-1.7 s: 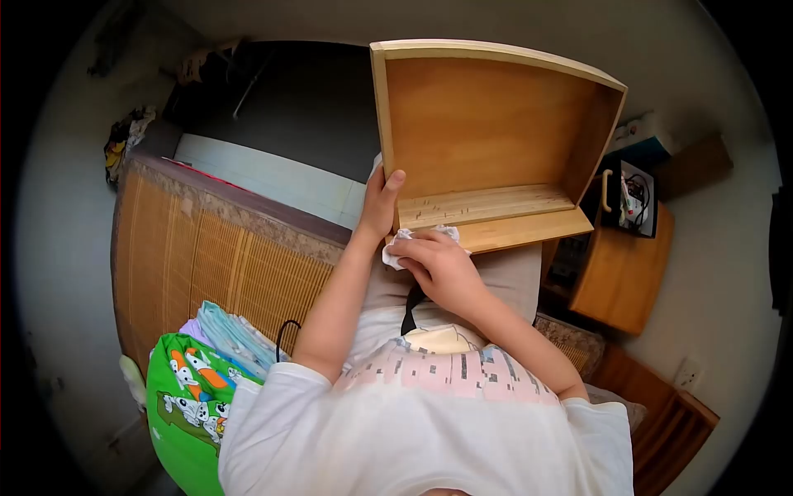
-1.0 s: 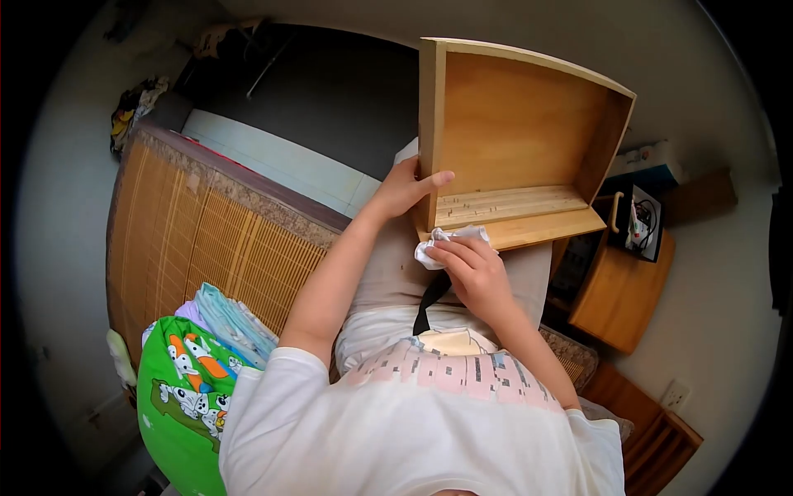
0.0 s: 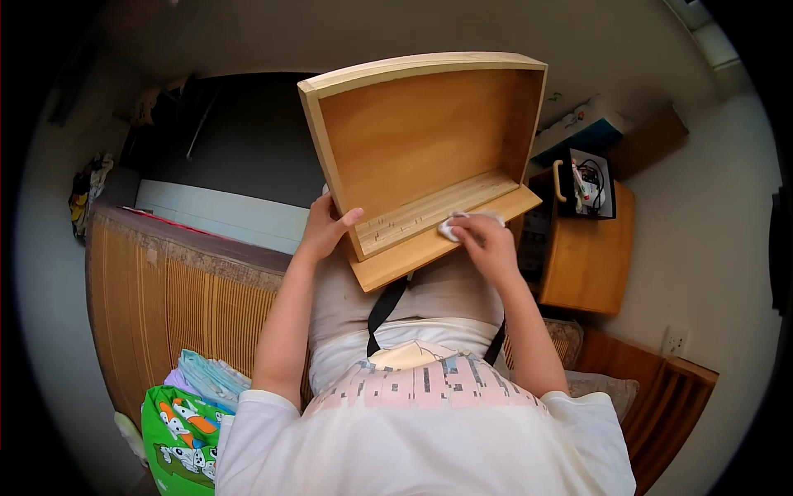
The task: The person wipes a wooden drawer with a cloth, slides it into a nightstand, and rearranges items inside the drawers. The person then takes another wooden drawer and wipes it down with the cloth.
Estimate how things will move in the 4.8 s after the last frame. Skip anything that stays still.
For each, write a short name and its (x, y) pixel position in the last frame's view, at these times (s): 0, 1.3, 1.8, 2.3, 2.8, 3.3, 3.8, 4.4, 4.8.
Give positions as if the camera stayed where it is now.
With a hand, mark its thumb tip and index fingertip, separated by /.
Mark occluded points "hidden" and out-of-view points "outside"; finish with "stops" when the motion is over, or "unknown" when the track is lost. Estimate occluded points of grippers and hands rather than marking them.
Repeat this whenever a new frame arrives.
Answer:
wooden drawer: (424, 161) (421, 168) (379, 167) (369, 168) (363, 191) (363, 197) (391, 169) (439, 160) (437, 171)
white cloth: (462, 226) (519, 267) (539, 254) (504, 245) (507, 237) (504, 255) (517, 235) (556, 205) (489, 208)
left hand: (362, 210)/(356, 195) (327, 225)/(316, 195) (271, 214)/(277, 186) (290, 193)/(285, 165) (291, 184)/(290, 167) (293, 186)/(294, 171) (300, 189)/(305, 175) (340, 180)/(339, 167) (344, 196)/(340, 176)
right hand: (458, 230)/(458, 223) (533, 231)/(527, 230) (574, 235)/(565, 229) (507, 242)/(511, 231) (510, 246)/(511, 232) (505, 267)/(508, 256) (516, 242)/(518, 234) (542, 211)/(552, 201) (498, 222)/(497, 203)

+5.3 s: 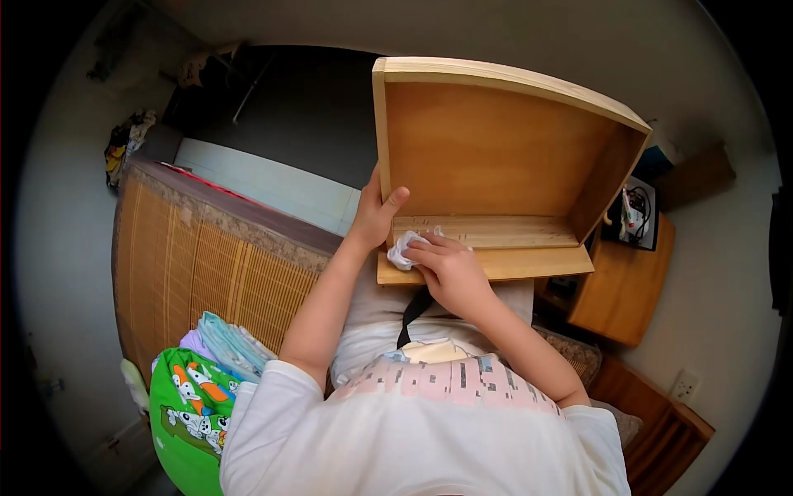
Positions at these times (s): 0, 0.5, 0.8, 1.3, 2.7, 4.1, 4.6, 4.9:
wooden drawer: (496, 167) (497, 169) (501, 170) (502, 173) (502, 150) (497, 147) (491, 149) (490, 149)
white cloth: (408, 249) (495, 228) (414, 241) (417, 229) (525, 289) (430, 235) stops
left hand: (407, 185)/(397, 157) (416, 181)/(408, 157) (412, 178)/(406, 160) (413, 179)/(408, 163) (434, 182)/(424, 170) (414, 189)/(401, 171) (412, 191)/(398, 172) unknown
right hand: (421, 264)/(409, 251) (506, 233)/(502, 221) (423, 250)/(419, 235) (429, 233)/(423, 221) (552, 252)/(545, 245) (429, 255)/(429, 245) (420, 253)/(410, 243) (429, 259)/(414, 250)

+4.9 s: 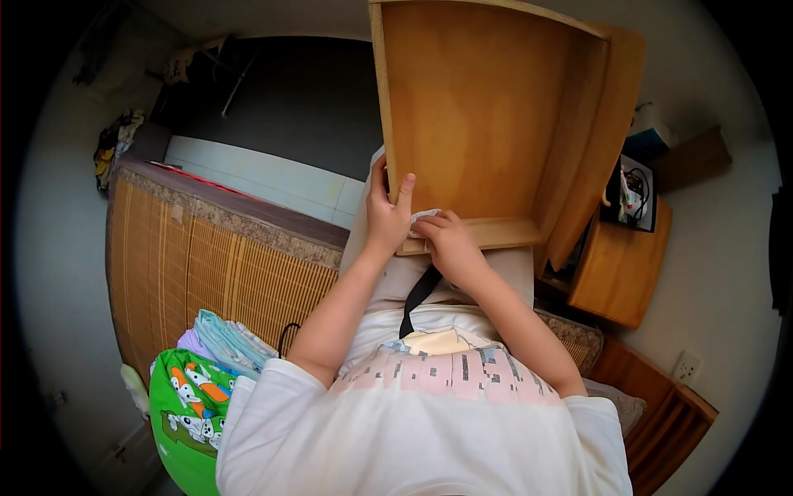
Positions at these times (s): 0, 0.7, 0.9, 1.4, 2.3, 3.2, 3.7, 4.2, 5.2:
wooden drawer: (489, 129) (487, 130) (490, 129) (482, 132) (489, 134) (483, 70) (490, 134) (470, 138) (467, 146)
white cloth: (424, 219) (454, 224) (514, 215) (457, 227) (522, 222) (529, 226) (619, 191) (583, 176) (387, 223)
right hand: (429, 244)/(414, 235) (459, 240)/(455, 234) (517, 225)/(514, 222) (464, 242)/(459, 234) (523, 242)/(517, 232) (542, 192)/(540, 187) (614, 154)/(605, 128) (581, 165)/(588, 159) (407, 227)/(400, 221)

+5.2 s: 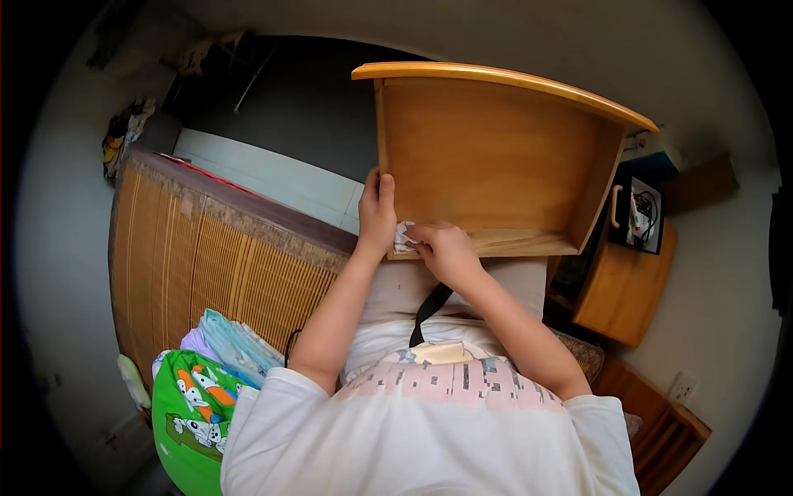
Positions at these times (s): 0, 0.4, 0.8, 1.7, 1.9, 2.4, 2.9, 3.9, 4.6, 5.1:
wooden drawer: (489, 165) (492, 164) (491, 167) (495, 173) (491, 171) (494, 169) (477, 119) (508, 116) (543, 135) (540, 139)
white cloth: (405, 236) (401, 240) (480, 232) (525, 237) (438, 245) (560, 291) (496, 245) (583, 207) (503, 221) (507, 226)
left hand: (389, 172)/(392, 168) (385, 168)/(395, 172) (386, 165)/(399, 168) (379, 181)/(389, 174) (382, 184)/(387, 176) (380, 177)/(390, 172) (368, 168)/(378, 151) (421, 187)/(409, 162) (450, 187)/(440, 147) (455, 185)/(445, 152)
right hand: (425, 241)/(418, 234) (407, 244)/(412, 244) (490, 234)/(489, 234) (528, 243)/(526, 243) (454, 254)/(446, 245) (568, 271)/(565, 267) (515, 203)/(508, 200) (558, 198)/(581, 185) (494, 239)/(489, 228) (499, 242)/(499, 229)

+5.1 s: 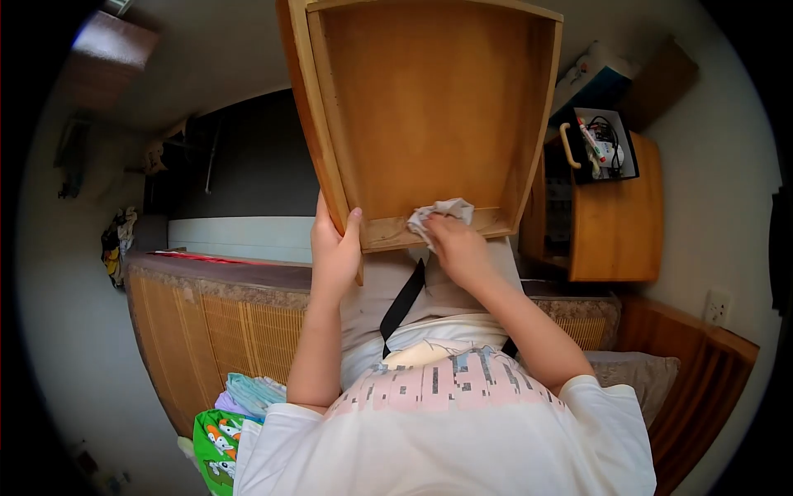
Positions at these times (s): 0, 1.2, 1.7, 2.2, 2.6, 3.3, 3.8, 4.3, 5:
wooden drawer: (424, 124) (432, 146) (380, 286) (392, 322) (426, 215) (492, 187) (470, 200) (463, 202) (489, 198)
white cloth: (439, 218) (525, 262) (575, 223) (635, 150) (552, 164) (295, 120) (539, 114) (657, 174) (744, 109)
left hand: (355, 208)/(338, 182) (318, 207)/(304, 138) (156, 199)/(237, 198) (103, 117)/(172, 194) (196, 46)/(220, 127) (204, 38)/(225, 109) (225, 37)/(238, 102) (210, 44)/(224, 112) (296, 155)/(330, 179)
right hand: (435, 237)/(431, 224) (528, 281)/(520, 267) (526, 280)/(541, 227) (571, 239)/(591, 109) (438, 240)/(420, 140) (291, 237)/(246, 162) (451, 197)/(445, 108) (656, 172)/(651, 144) (664, 129)/(635, 35)

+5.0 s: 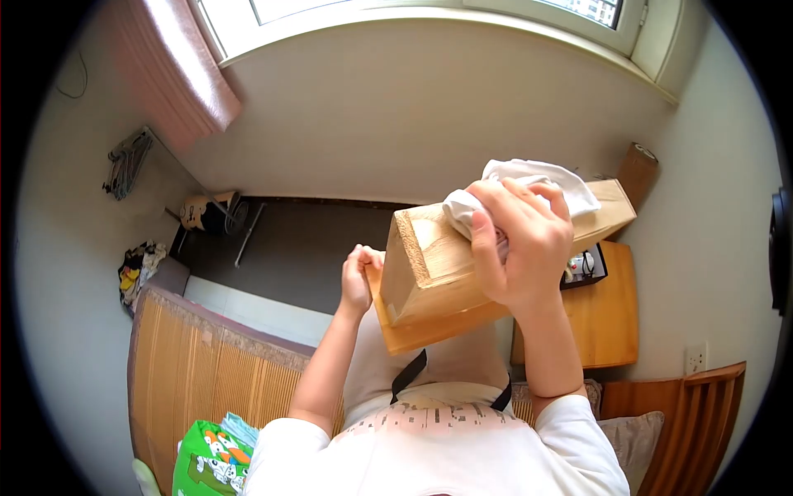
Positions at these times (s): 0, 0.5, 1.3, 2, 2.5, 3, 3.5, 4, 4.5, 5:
wooden drawer: (468, 267) (430, 300) (433, 298) (434, 297) (449, 280) (463, 278) (446, 296) (453, 285) (440, 265) (400, 232)
white cloth: (520, 195) (439, 245) (425, 252) (537, 228) (561, 252) (480, 234) (429, 284) (404, 272) (418, 256) (530, 217)
left hand: (358, 243)/(376, 264) (411, 343)/(372, 271) (405, 339)/(373, 289) (378, 341)/(354, 288) (351, 306)/(329, 229) (437, 313)/(431, 251) (397, 337)/(383, 294) (393, 329)/(365, 287) (387, 321)/(347, 267) (298, 248)/(311, 232)
right hand: (484, 210)/(485, 193) (402, 272)/(403, 257) (431, 280)/(427, 262) (535, 254)/(530, 238) (564, 249)/(547, 245) (483, 228)/(475, 233) (434, 319)/(408, 295) (436, 305)/(412, 287) (429, 301)/(409, 280) (545, 214)/(542, 197)

